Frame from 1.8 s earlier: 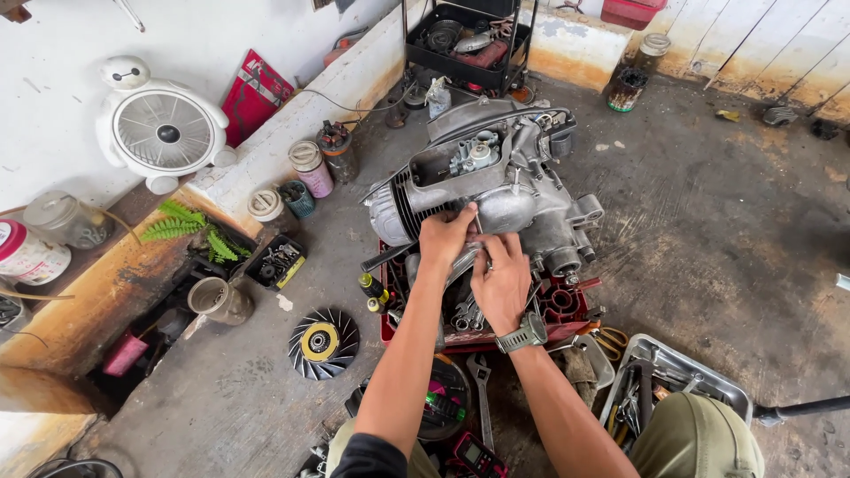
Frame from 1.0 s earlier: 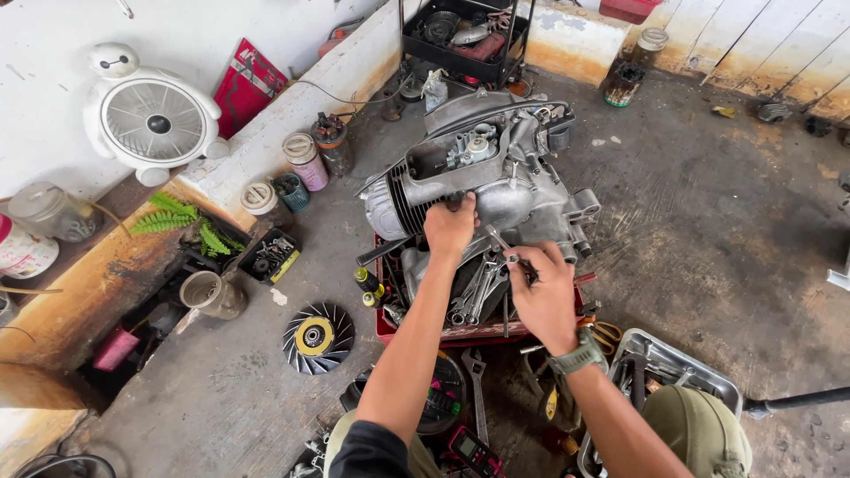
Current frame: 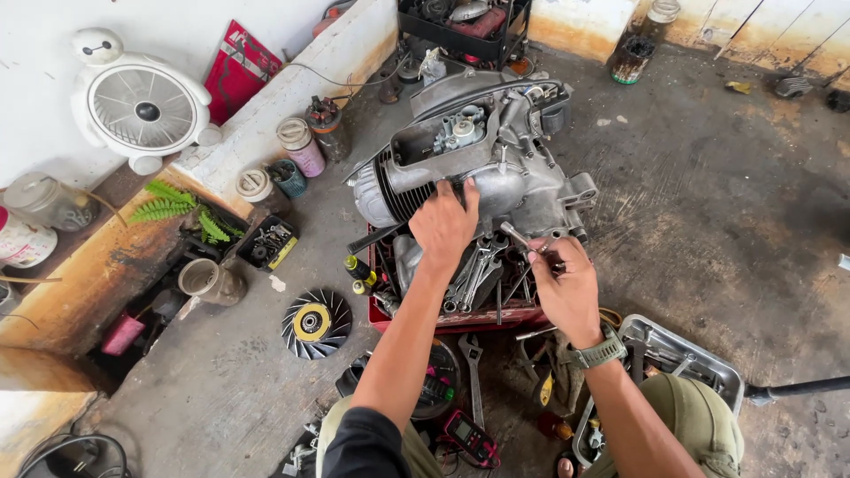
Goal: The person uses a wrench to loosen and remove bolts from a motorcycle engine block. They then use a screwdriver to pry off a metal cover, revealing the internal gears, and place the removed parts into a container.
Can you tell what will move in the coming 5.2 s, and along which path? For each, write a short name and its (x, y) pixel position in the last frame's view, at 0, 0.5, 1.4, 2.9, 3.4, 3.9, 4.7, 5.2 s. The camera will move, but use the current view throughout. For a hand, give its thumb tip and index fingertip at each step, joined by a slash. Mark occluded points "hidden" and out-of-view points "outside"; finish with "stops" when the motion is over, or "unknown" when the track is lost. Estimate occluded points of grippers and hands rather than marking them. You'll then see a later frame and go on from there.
Y-shaped socket wrench: (539, 251) (542, 256) (540, 254) (542, 253) (542, 253) (512, 259) (487, 256) (496, 257)
left hand: (471, 183)/(452, 200) (469, 183)/(453, 199) (459, 185)/(456, 198) (465, 183)/(456, 198) (462, 184)/(454, 198) (430, 197)/(438, 203) (469, 224)/(470, 227) (468, 226)/(472, 236)
right hand: (535, 254)/(531, 248) (536, 253)/(537, 255) (537, 254)/(535, 252) (540, 256)/(537, 249) (540, 257)/(538, 248) (509, 266)/(511, 258) (481, 255)/(485, 252) (496, 259)/(494, 254)

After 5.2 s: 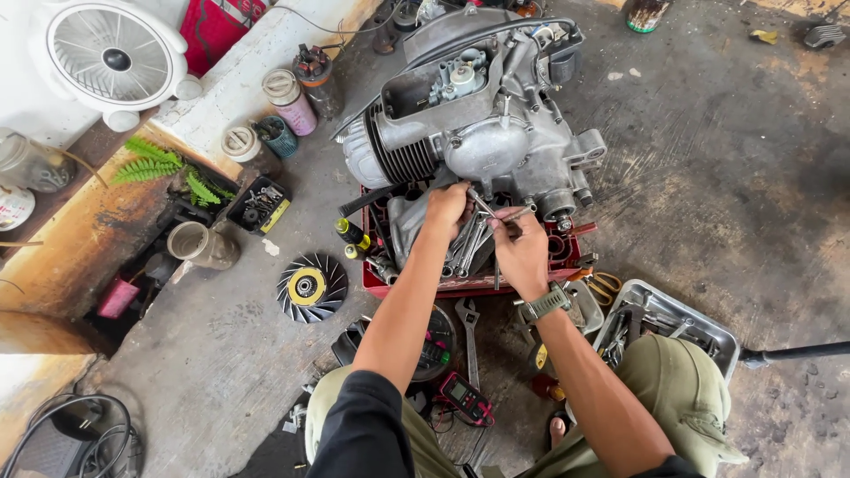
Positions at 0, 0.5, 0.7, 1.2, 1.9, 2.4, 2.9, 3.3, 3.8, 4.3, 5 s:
left hand: (468, 186)/(472, 196) (473, 191)/(474, 201) (470, 188)/(474, 194) (473, 181)/(474, 190) (468, 180)/(469, 187) (484, 188)/(474, 189) stops
right hand: (497, 221)/(495, 215) (500, 224)/(501, 216) (492, 219)/(493, 214) (482, 217)/(485, 215) (480, 216)/(480, 215) (480, 226)/(488, 206) (466, 264)/(455, 232) (482, 260)/(495, 236) (487, 246)/(518, 207) (474, 253)/(477, 229) (489, 247)/(485, 219)

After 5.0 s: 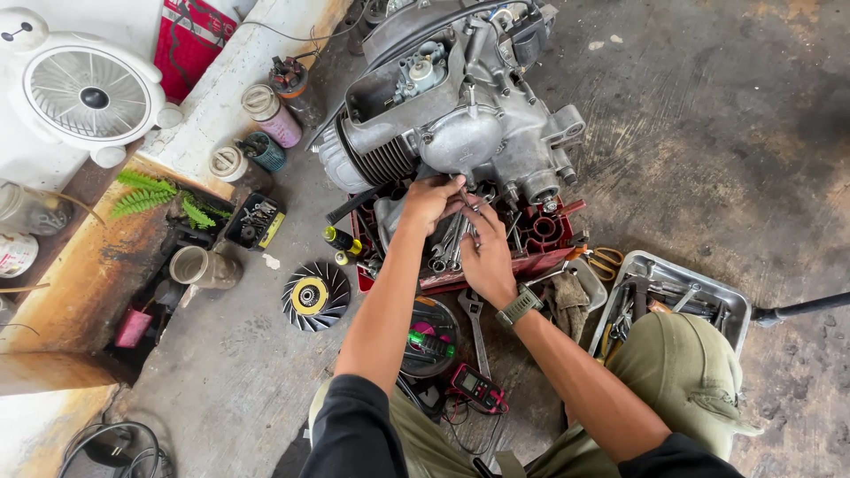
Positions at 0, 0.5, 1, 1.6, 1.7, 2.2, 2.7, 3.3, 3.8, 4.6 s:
Y-shaped socket wrench: (473, 208) (474, 209) (471, 208) (472, 209) (472, 211) (467, 214) (474, 211) (477, 221) (505, 231) (503, 277)
left hand: (463, 178)/(456, 181) (461, 175)/(458, 178) (468, 171)/(461, 177) (463, 160)/(461, 180) (463, 161)/(461, 181) (465, 161)/(466, 181) (449, 175)/(454, 178) (455, 183)/(459, 186) (442, 221)/(439, 220) (428, 325)/(420, 326)
right hand: (469, 239)/(462, 211) (466, 247)/(466, 205) (464, 237)/(458, 208) (474, 244)/(479, 226) (474, 240)/(492, 203) (472, 246)/(455, 215) (477, 237)/(464, 221) (479, 242)/(470, 234) (504, 232)/(513, 245) (506, 277)/(521, 277)

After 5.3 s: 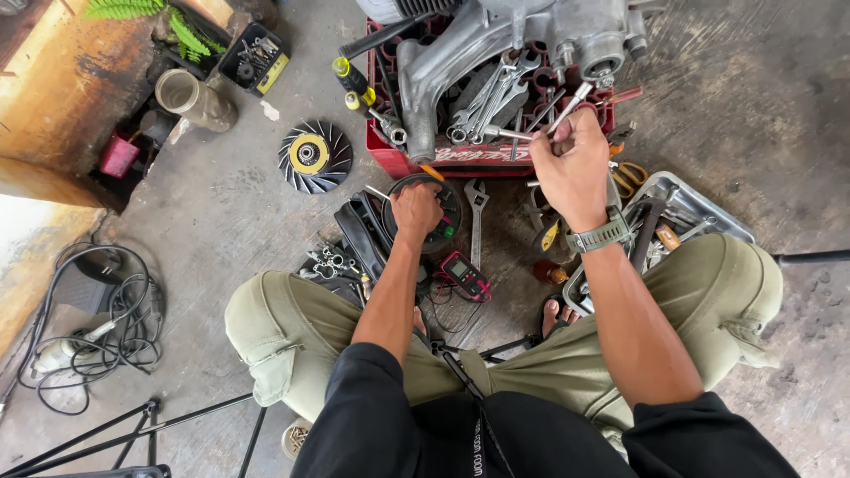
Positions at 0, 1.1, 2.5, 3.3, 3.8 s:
Y-shaped socket wrench: (547, 134) (607, 56) outside outside outside
left hand: (437, 202)/(440, 193) (520, 2)/outside outside outside outside
right hand: (544, 138)/(561, 139) (608, 62)/(621, 39) (529, 1)/outside outside (496, 2)/outside

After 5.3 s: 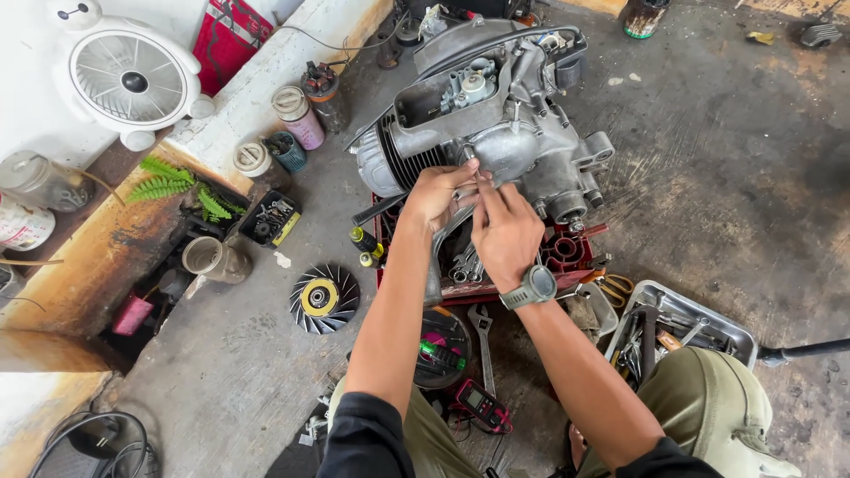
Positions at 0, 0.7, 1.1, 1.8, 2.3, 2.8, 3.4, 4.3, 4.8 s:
Y-shaped socket wrench: (479, 183) (486, 192) (483, 191) (480, 189) (486, 192) (482, 193) (476, 185) (479, 188) (511, 196)
left hand: (484, 157)/(485, 173) (480, 157)/(484, 172) (479, 157)/(483, 170) (475, 157)/(478, 169) (479, 155)/(483, 170) (478, 154)/(484, 167) (469, 141)/(465, 152) (465, 145)/(466, 159) (465, 146)/(481, 162)
right hand: (483, 196)/(476, 185) (476, 190)/(468, 209) (491, 200)/(490, 186) (489, 199)/(482, 174) (482, 199)/(482, 199) (500, 191)/(467, 214) (478, 200)/(468, 187) (488, 205)/(474, 200) (513, 208)/(498, 198)

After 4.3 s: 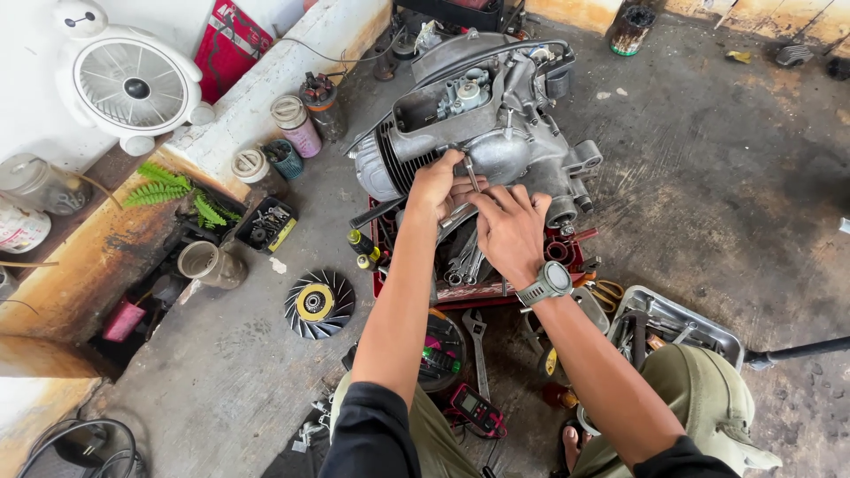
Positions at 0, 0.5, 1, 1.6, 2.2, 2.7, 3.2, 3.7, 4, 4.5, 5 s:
Y-shaped socket wrench: (477, 190) (507, 198) (537, 195) (528, 194) (532, 196) (534, 194) (527, 192) (514, 194) (512, 192) (509, 191) (522, 191)
small metal bolt: hidden hidden hidden hidden (475, 165) (449, 253) (437, 311) hidden hidden hidden hidden
left hand: (463, 149)/(464, 164) (463, 151)/(478, 166) (467, 150)/(484, 164) (465, 148)/(485, 171) (475, 167)/(486, 181) (454, 254)/(454, 250) (436, 315)/(437, 314) (426, 325)/(425, 329) (427, 319)/(424, 330) (426, 325)/(421, 321) (484, 219)/(473, 217)
right hand: (485, 206)/(472, 201) (510, 209)/(495, 199) (537, 205)/(532, 189) (527, 205)/(522, 191) (529, 204)/(526, 191) (534, 201)/(527, 186) (526, 199)/(520, 187) (510, 197)/(508, 190) (510, 195)/(504, 192) (511, 202)/(508, 183) (520, 201)/(516, 185)

